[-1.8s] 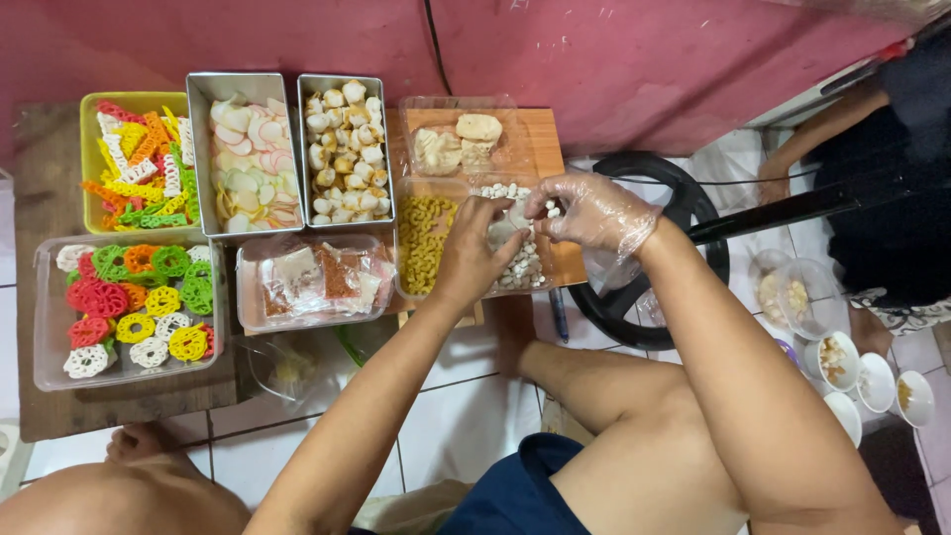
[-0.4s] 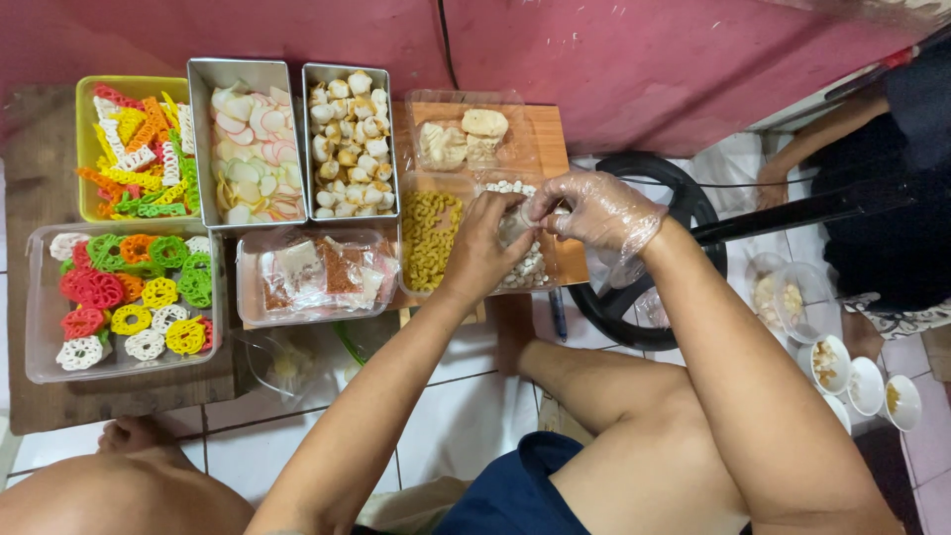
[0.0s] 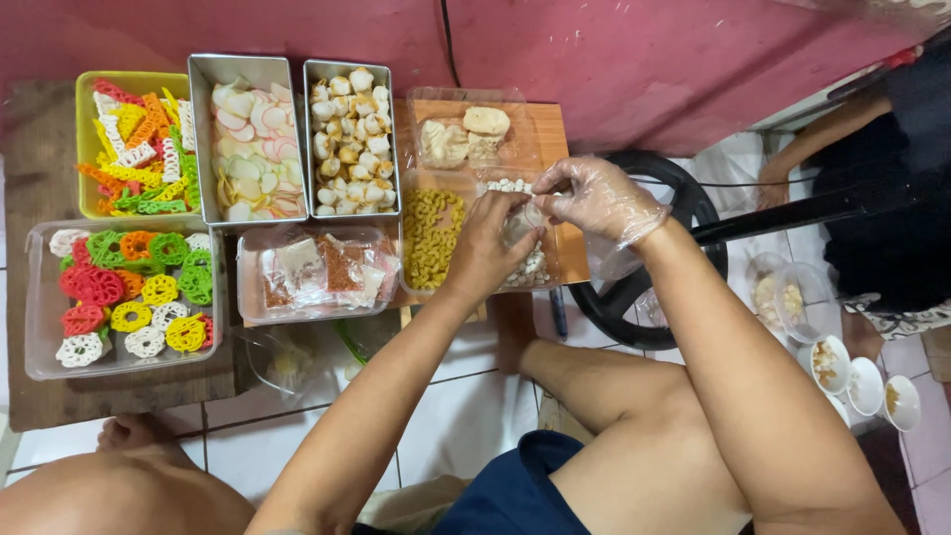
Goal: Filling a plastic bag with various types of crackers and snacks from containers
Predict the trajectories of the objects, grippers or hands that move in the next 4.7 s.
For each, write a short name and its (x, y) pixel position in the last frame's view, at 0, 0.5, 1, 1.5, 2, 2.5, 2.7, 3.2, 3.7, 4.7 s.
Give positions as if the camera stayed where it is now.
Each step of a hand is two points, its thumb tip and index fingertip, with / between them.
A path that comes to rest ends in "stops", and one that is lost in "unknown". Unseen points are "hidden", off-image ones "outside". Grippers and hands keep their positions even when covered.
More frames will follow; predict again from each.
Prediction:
small clear pouch of white snack balls: (522, 218) (516, 205) (496, 193) (512, 204) (520, 210) (524, 209) (524, 208) (508, 206) (506, 208) (503, 198)
left hand: (532, 237)/(526, 201) (526, 225)/(514, 191) (511, 207)/(492, 175) (514, 230)/(505, 196) (525, 235)/(518, 198) (525, 234)/(519, 199) (525, 235)/(518, 200) (523, 223)/(508, 178) (517, 226)/(512, 185) (507, 218)/(496, 179)
right hand: (542, 203)/(535, 190) (552, 189)/(544, 178) (500, 252)/(506, 238) (535, 209)/(531, 191) (534, 200)/(530, 183) (545, 196)/(529, 184) (540, 198)/(534, 184) (520, 199)/(526, 195) (513, 215)/(512, 205) (524, 229)/(522, 217)

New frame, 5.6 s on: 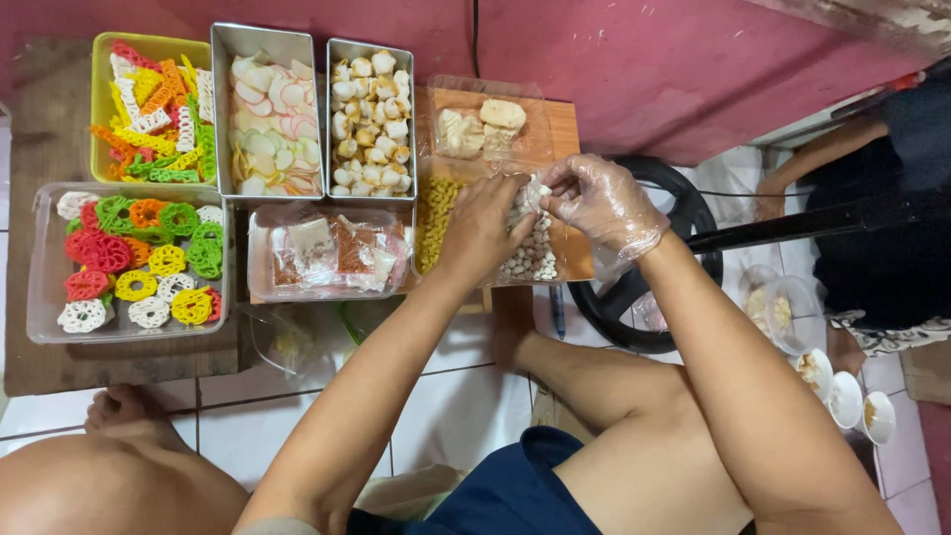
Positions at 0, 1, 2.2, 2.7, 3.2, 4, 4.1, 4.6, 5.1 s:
small clear pouch of white snack balls: (529, 199) (528, 197) (432, 197) (337, 199) (277, 262) (151, 361) (214, 371) (248, 364) hidden
clear zip bag of mixed crackers: (287, 342) (287, 342) (287, 342) (287, 342) (287, 342) (287, 342) (287, 342) (287, 342) (281, 369)
left hand: (528, 223)/(526, 187) (523, 218)/(519, 183) (413, 190)/(414, 137) (362, 217)/(367, 166) (277, 265)/(293, 223) outside (6, 335)/outside (13, 420)/(5, 353) (41, 433)/(39, 360)
right hand: (544, 201)/(543, 182) (547, 197)/(549, 183) (459, 154)/(460, 153) (334, 206)/(331, 182) (301, 256)/(270, 237) (186, 352)/(176, 339) (231, 361)/(230, 355) (262, 338)/(270, 317) (244, 355)/(237, 335)

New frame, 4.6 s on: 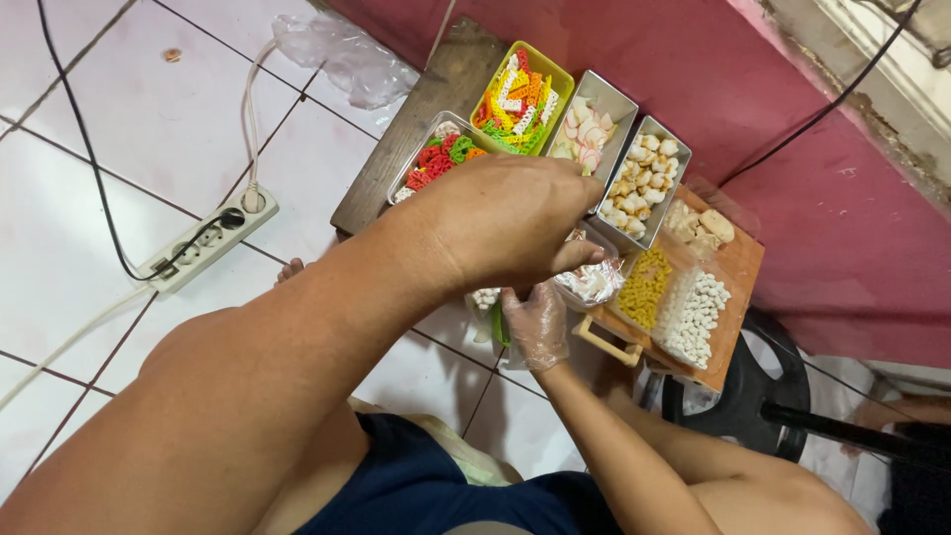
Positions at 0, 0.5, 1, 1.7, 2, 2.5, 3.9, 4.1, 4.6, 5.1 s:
small clear pouch of white snack balls: (484, 296) hidden hidden hidden (566, 320) (890, 249) (923, 367) (946, 390) (925, 470) hidden
clear zip bag of mixed crackers: (480, 317) (478, 313) (479, 316) (481, 313) (540, 334) (813, 268) (862, 366) (886, 374) (886, 450) outside
left hand: (590, 253)/(578, 215) (588, 267)/(574, 227) (591, 275)/(570, 234) (595, 264)/(578, 228) (596, 237)/(592, 190) (611, 159)/(591, 109) outside outside (846, 350)/(821, 332) (667, 353)/(625, 369)
right hand: (507, 284)/(519, 273) (498, 288)/(508, 273) (497, 292)/(503, 286) (489, 340)/(495, 336) (599, 350)/(613, 368) (900, 301)/(896, 305) outside outside outside outside

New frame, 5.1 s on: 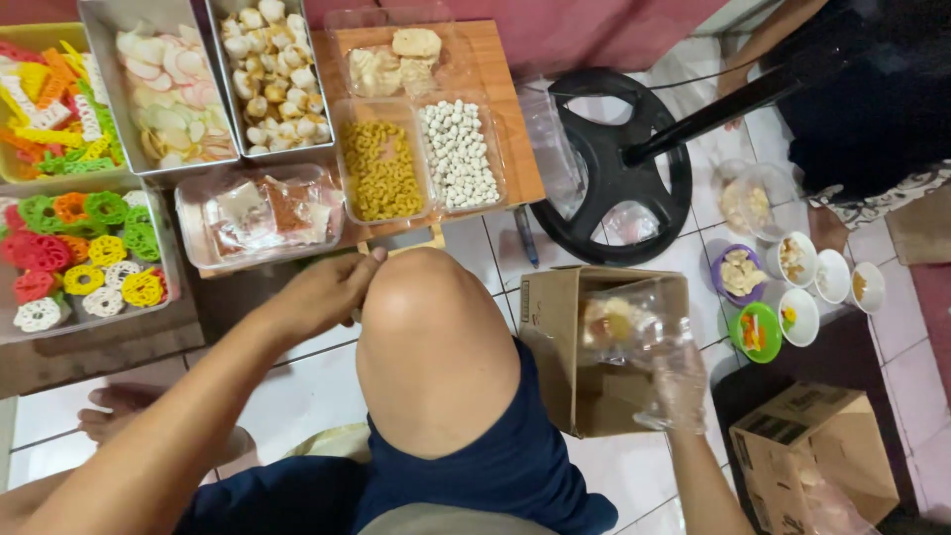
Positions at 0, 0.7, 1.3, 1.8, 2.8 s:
left hand: (383, 251)/(383, 286) (395, 275)/(398, 286) (434, 303)/(439, 309) (443, 295)/(448, 298) (433, 297)/(421, 312)
right hand: (646, 348)/(659, 341) (592, 335)/(596, 330) (607, 331)/(613, 332) (664, 296)/(660, 296) (558, 162)/(560, 161)

